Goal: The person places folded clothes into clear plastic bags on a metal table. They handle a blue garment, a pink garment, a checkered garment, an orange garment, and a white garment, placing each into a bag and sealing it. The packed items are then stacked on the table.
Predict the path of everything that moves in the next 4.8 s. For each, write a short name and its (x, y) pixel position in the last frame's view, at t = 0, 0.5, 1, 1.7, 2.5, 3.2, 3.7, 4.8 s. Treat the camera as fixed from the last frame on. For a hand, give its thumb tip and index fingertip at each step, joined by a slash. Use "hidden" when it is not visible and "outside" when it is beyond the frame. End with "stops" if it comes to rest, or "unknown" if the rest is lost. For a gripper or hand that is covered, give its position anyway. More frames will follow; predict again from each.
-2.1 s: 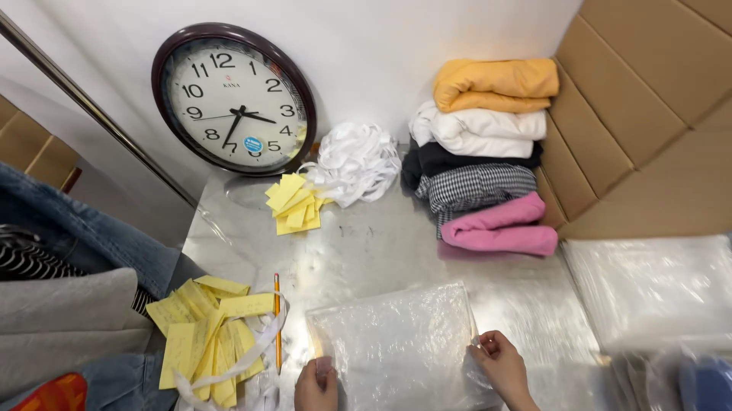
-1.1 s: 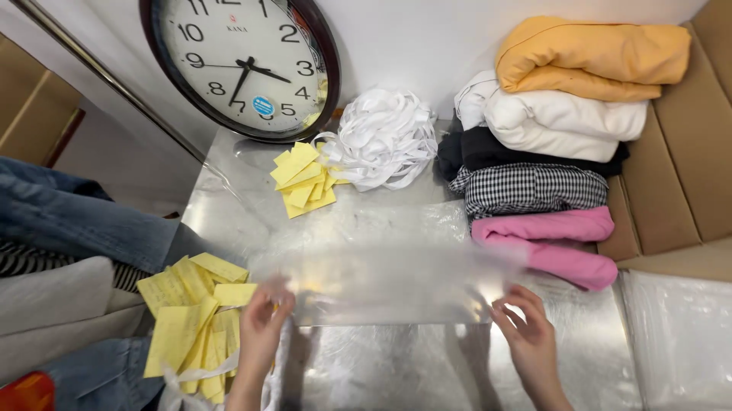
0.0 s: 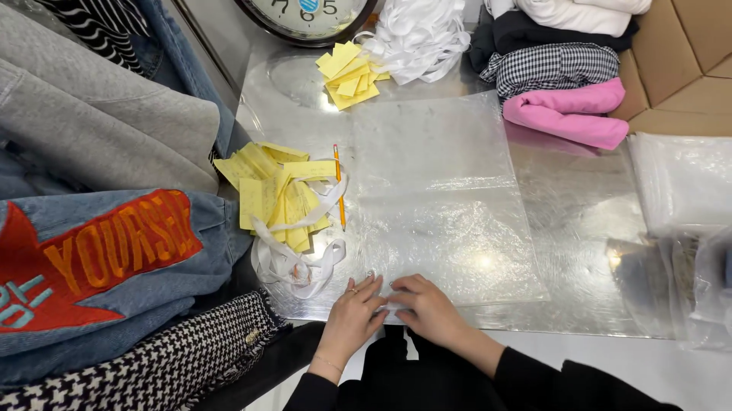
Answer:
clear plastic zip bag: (435, 205) (436, 207) (440, 207) (440, 207) (440, 207) (432, 204) (465, 219) (442, 187)
folded pink garment: (566, 112) (566, 112) (566, 112) (548, 126) (584, 328) (572, 378) (510, 364) (408, 123)
left hand: (386, 312)/(385, 304) (381, 302)/(378, 308) (392, 281)/(388, 282) (446, 224)/(441, 195) (429, 318)/(435, 298) (424, 304)/(423, 298) (498, 265)/(494, 264) (502, 275)/(505, 270)
right hand: (398, 314)/(387, 300) (472, 296)/(463, 290) (558, 239)/(556, 224) (557, 105)/(618, 144) (598, 289)/(578, 294) (589, 333)/(548, 323) (512, 315)/(485, 323) (431, 117)/(432, 112)

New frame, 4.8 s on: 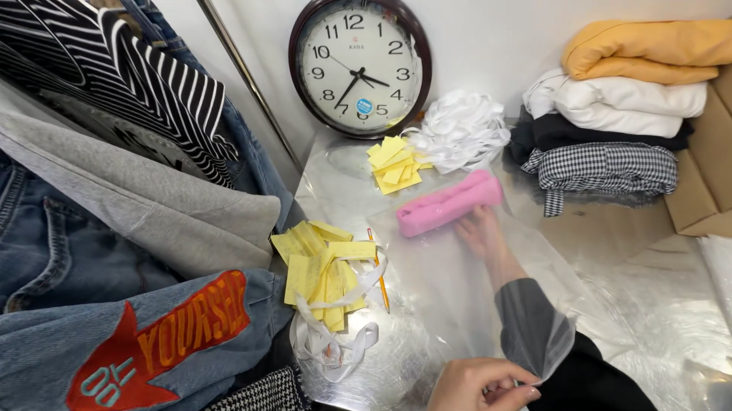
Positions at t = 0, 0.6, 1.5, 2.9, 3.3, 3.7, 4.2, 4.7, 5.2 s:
clear plastic zip bag: (475, 280) (488, 300) (475, 327) (506, 356) (498, 352) (499, 352) (494, 340) (493, 350) (485, 351)
folded pink garment: (448, 204) (461, 214) (459, 237) (517, 357) (516, 356) (517, 353) (513, 326) (517, 334) (507, 340)
left hand: (534, 389)/(537, 383) outside outside (419, 339)/(396, 365) (403, 350)/(397, 367) (440, 346)/(430, 313) (491, 324)/(483, 290) (430, 290)/(409, 267) (421, 280)/(401, 269)
right hand: (470, 202)/(472, 197) (578, 408)/(582, 397) outside outside (614, 403)/outside (572, 373)/(609, 350) (510, 328)/(520, 296) (606, 322)/(625, 309) (589, 309)/(589, 299)

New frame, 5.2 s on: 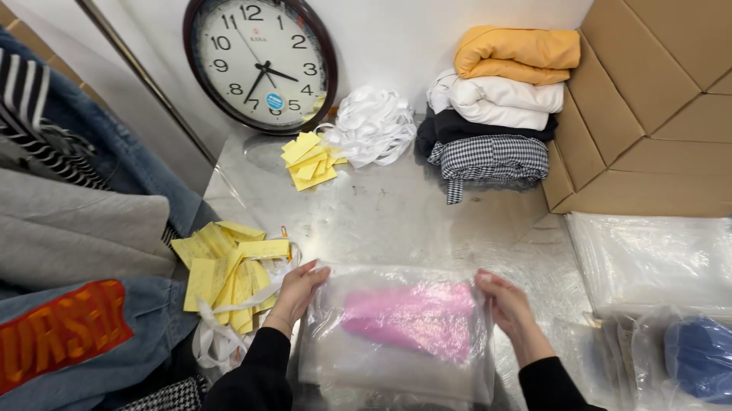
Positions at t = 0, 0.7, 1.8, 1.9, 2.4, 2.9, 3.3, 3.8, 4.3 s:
clear plastic zip bag: (400, 333) (400, 330) (394, 324) (395, 326) (397, 329) (419, 372) (568, 379) (546, 302) (479, 291)
folded pink garment: (407, 319) (405, 303) (397, 299) (398, 300) (402, 299) (431, 344) (588, 353) (541, 281) (477, 275)
left hand: (332, 271)/(316, 263) (311, 386)/(316, 387) (391, 343)/(374, 298) (390, 343)/(372, 298) (340, 331)/(305, 306) (356, 334)/(358, 334) (465, 328)/(465, 305) (447, 282)/(450, 278) (419, 278)/(422, 275)
right hand: (481, 282)/(483, 274) (483, 391)/(478, 384) (412, 331)/(419, 296) (412, 330)/(418, 296) (472, 305)/(478, 307) (501, 380)/(508, 399) outside (641, 268)/(659, 276) (658, 241)/(660, 234)

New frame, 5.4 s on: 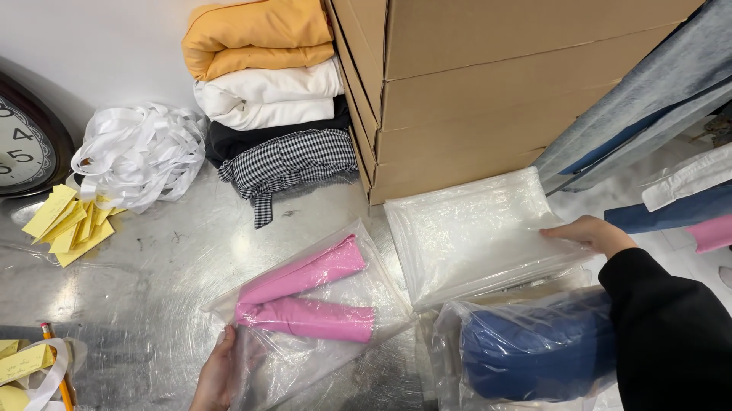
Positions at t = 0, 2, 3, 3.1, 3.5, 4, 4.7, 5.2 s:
clear plastic zip bag: (311, 314) (441, 242) (469, 242) stops
folded pink garment: (305, 295) (459, 225) (478, 223) stops
stack of clear plastic bags: (478, 237) hidden (223, 324) (227, 317) (278, 277) (285, 245) (280, 248) (280, 248)
clear plastic zip bag: hidden hidden hidden hidden hidden hidden (285, 316) (304, 325)
left hand: (230, 326)/(247, 324) (423, 271)/(397, 232) (106, 379)/(136, 366) (129, 368)/(145, 354) (209, 300)/(198, 291) (237, 268)/(222, 258) (199, 395)/(194, 385) outside/(223, 367)

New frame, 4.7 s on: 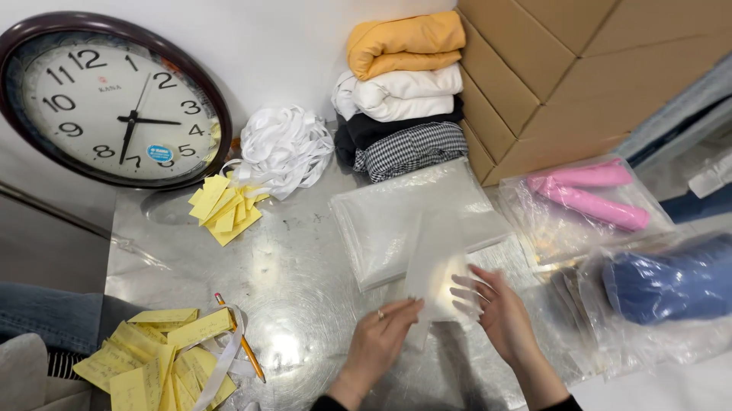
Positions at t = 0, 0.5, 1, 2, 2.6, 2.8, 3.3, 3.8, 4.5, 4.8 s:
clear plastic zip bag: (438, 272) (450, 282) (426, 290) (412, 276) (400, 276) (400, 276) (400, 276) (381, 281) (378, 282) (387, 265)
black and white checkered garment: (412, 150) (412, 150) (412, 150) (412, 150) (412, 155) (414, 154) (486, 111) (531, 312) (517, 328) (486, 346)
left hand: (413, 319)/(420, 305) (434, 331)/(419, 302) (388, 281)/(397, 272) (406, 309)/(399, 274) (401, 304)/(397, 275) (399, 301)/(397, 273) (410, 334)/(400, 293) (425, 358)/(413, 360) (421, 335)/(419, 339) (441, 279)/(438, 280)
right hand: (497, 275)/(468, 269) (426, 328)/(422, 312) (440, 324)/(435, 321) (442, 233)/(432, 239) (427, 128)/(431, 149) (425, 127)/(427, 150) (480, 128)/(488, 126) (576, 299)/(556, 286) (542, 319)/(526, 311) (483, 318)/(481, 315)

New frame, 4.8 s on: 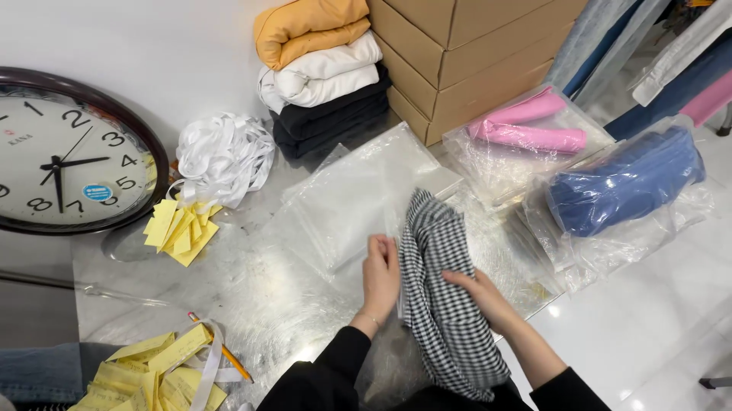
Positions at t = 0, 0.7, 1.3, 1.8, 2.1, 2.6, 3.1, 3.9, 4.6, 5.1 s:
clear plastic zip bag: (349, 245) (334, 228) (406, 265) (485, 227) (477, 208) (442, 251) (415, 240) (383, 237) (384, 242) (391, 239)
black and white checkered garment: (448, 297) (436, 313) (452, 316) (487, 251) (479, 247) (437, 225) (409, 210) (357, 184) stops
left hand: (391, 244)/(391, 246) (380, 282)/(387, 271) (419, 302)/(449, 272) (485, 318)/(530, 301) (421, 265)/(412, 236) (437, 320)/(449, 288) (388, 313)/(397, 282) (360, 315)/(349, 313) (363, 329)/(363, 323) (377, 344)/(372, 347)
right hand: (437, 271)/(443, 269) (410, 297)/(415, 276) (431, 280)/(418, 280) (478, 247)/(476, 225) (483, 227)/(473, 217) (475, 209)/(473, 217) (415, 209)/(450, 217) (377, 220)/(405, 191) (458, 258)/(471, 255) (384, 339)/(377, 309)

